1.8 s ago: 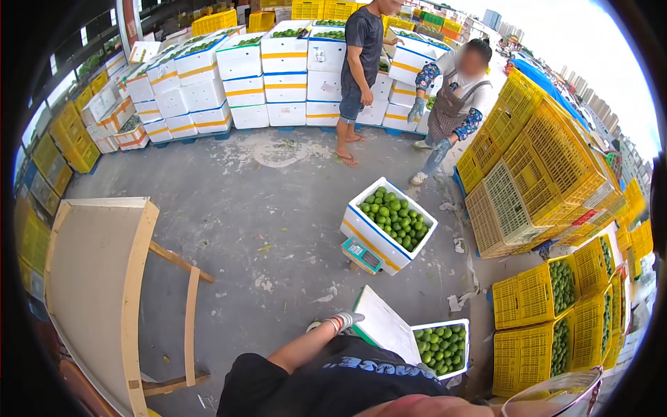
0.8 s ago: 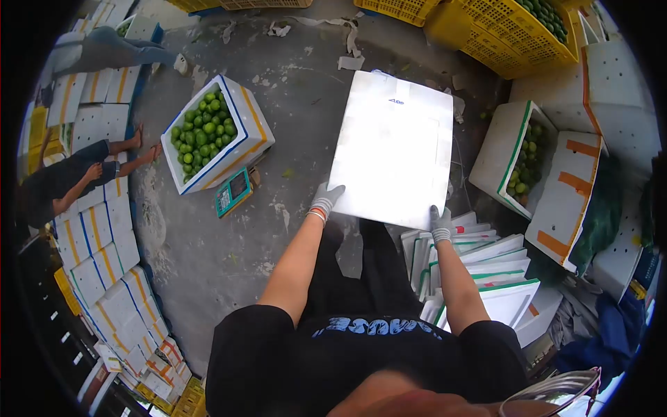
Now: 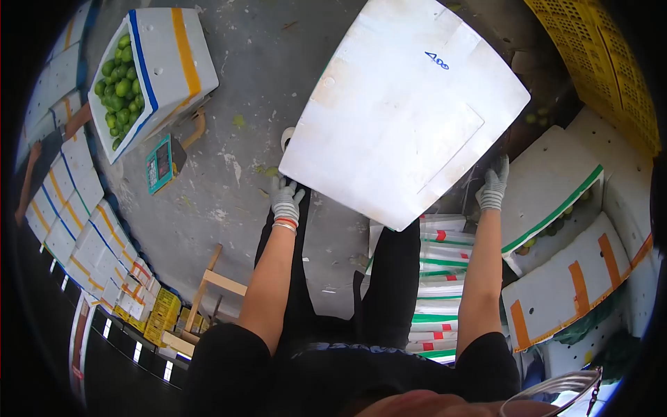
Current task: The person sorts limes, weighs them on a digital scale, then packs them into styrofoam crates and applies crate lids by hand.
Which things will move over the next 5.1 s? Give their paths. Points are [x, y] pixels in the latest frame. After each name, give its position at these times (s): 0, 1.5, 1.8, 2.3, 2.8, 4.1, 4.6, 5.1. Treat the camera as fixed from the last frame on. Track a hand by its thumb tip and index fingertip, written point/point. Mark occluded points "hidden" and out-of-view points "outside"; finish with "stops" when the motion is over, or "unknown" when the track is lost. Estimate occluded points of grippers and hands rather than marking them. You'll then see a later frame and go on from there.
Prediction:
white styrofoam lid with green tape edge: [404, 109] [382, 119] [384, 117] [381, 121] [382, 126] [340, 138] [346, 122] [379, 121]
left hand: [299, 178]/[288, 170] [302, 131]/[283, 119] [294, 128]/[285, 121] [291, 139]/[290, 121] [287, 145]/[291, 124] [278, 179]/[277, 143] [280, 149]/[277, 131] [279, 148]/[278, 132]
right hand: [487, 165]/[500, 151] [466, 177]/[472, 174] [465, 177]/[462, 172] [455, 205]/[454, 194] [457, 210]/[456, 194] [421, 156]/[416, 129] [402, 147]/[400, 125] [462, 205]/[464, 189]

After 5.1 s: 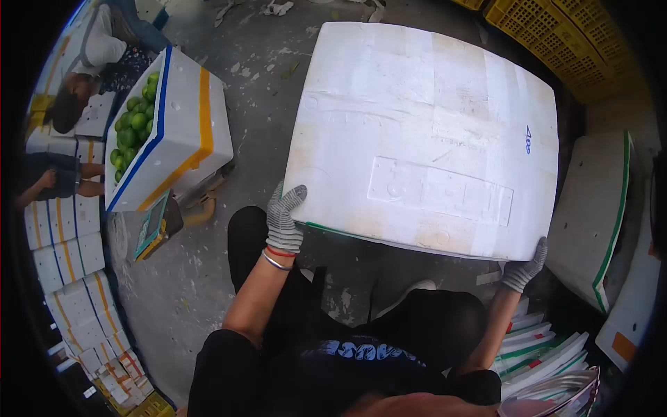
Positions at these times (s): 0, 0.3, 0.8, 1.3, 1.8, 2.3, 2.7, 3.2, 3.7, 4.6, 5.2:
white styrofoam lid with green tape edge: [429, 141] [427, 160] [422, 166] [417, 179] [418, 171] [423, 155] [422, 175] [423, 182] [440, 180] [443, 162] [449, 160]
left hand: [301, 188]/[300, 174] [296, 197]/[296, 181] [295, 186]/[298, 174] [290, 209]/[289, 188] [288, 209]/[290, 189] [329, 95]/[301, 76] [344, 91]/[320, 86] [321, 121]/[310, 131] [294, 197]/[292, 187] [301, 181]/[299, 168] [306, 176]/[301, 159]
right hand: [544, 240]/[537, 224] [529, 253]/[525, 236] [532, 241]/[526, 232] [525, 256]/[521, 240] [523, 256]/[519, 240] [541, 165]/[559, 158] [536, 153]/[552, 153] [525, 231]/[516, 233] [525, 263]/[519, 243] [528, 243]/[517, 234] [534, 255]/[525, 245]

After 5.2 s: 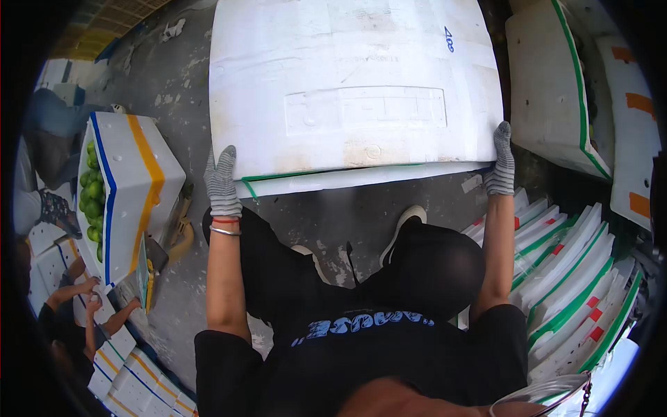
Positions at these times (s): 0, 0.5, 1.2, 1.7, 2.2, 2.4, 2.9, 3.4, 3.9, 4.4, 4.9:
white styrofoam lid with green tape edge: [356, 75] [353, 106] [325, 95] [320, 85] [315, 97] [322, 98] [333, 81] [343, 86] [345, 83] [341, 77] [335, 100]
left hand: [234, 153]/[228, 142] [238, 181]/[231, 168] [241, 186]/[231, 177] [238, 182]/[241, 169] [245, 186]/[235, 158] [238, 80]/[226, 94] [244, 58]/[242, 62] [235, 41]/[242, 49] [233, 41]/[238, 43] [231, 26]/[241, 32] [224, 41]/[232, 39]
right hand: [498, 134]/[486, 129] [497, 159]/[488, 152] outside outside outside outside [479, 17]/[474, 20] [478, 22]/[462, 29] [479, 23]/[459, 27] [475, 20]/[457, 22] [489, 31]/[467, 28]

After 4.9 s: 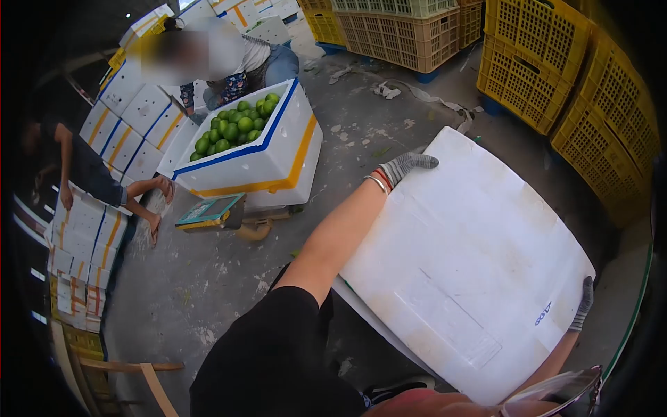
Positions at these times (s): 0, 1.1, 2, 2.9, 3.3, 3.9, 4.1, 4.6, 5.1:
white styrofoam lid with green tape edge: [464, 263] [454, 248] [469, 257] [456, 289] [449, 254] [484, 263] [504, 263] [518, 266] [536, 279]
left hand: [439, 158]/[441, 159] [435, 161]/[438, 149] [439, 158]/[442, 161] [410, 177]/[413, 174] [399, 241]/[382, 200] [404, 237]/[391, 201] [399, 236]/[405, 206] [522, 287]/[516, 251] [522, 300]/[525, 265]

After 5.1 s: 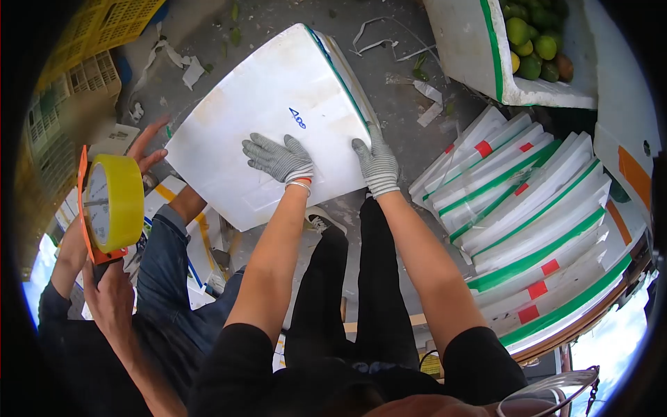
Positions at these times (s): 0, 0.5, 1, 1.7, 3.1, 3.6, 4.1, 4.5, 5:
white styrofoam lid with green tape edge: [271, 127] [289, 167] [289, 197] [310, 211] [282, 267] [352, 236] [278, 214] stops
left hand: [288, 137]/[253, 136] [293, 156]/[264, 142] [304, 167]/[277, 154] [338, 184]/[320, 176] [334, 221]/[319, 194] [339, 213]/[319, 185] [401, 318]/[384, 302] [341, 366]/[332, 356] [366, 364]/[363, 355]
right hand: [353, 143]/[372, 126] [340, 120]/[362, 104] [342, 118]/[364, 99] [354, 132]/[369, 112] [485, 362]/[489, 355] [491, 358]/[493, 351] [491, 366]/[492, 361] [489, 366]/[491, 358] [495, 370]/[505, 363]

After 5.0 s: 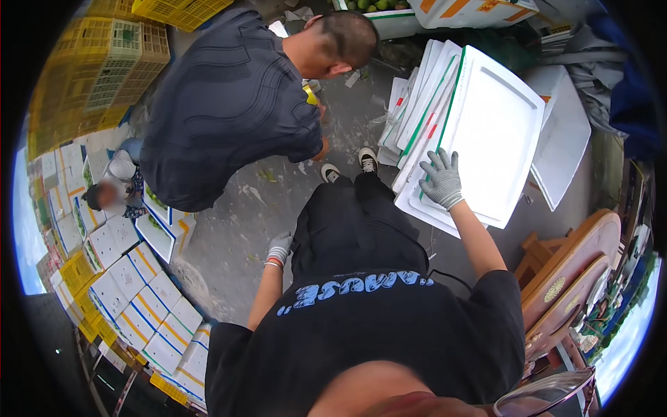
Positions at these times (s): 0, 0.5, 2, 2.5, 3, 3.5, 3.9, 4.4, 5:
white styrofoam lid with green tape edge: [279, 29] [279, 29] [279, 29] [279, 29] [243, 65] [251, 76] [233, 62] [236, 59] [229, 64]
left hand: [292, 240]/[291, 233] [294, 242]/[295, 237] [318, 152]/[316, 154] [292, 55]/[282, 66] [282, 70]/[297, 78] [293, 88]/[302, 95] [243, 47]/[234, 57] stops
right hand: [424, 182]/[427, 164] [426, 176]/[439, 151] outside outside [254, 28]/[256, 24] [249, 39]/[252, 37] [248, 38]/[251, 37] outside [231, 49]/[230, 45]

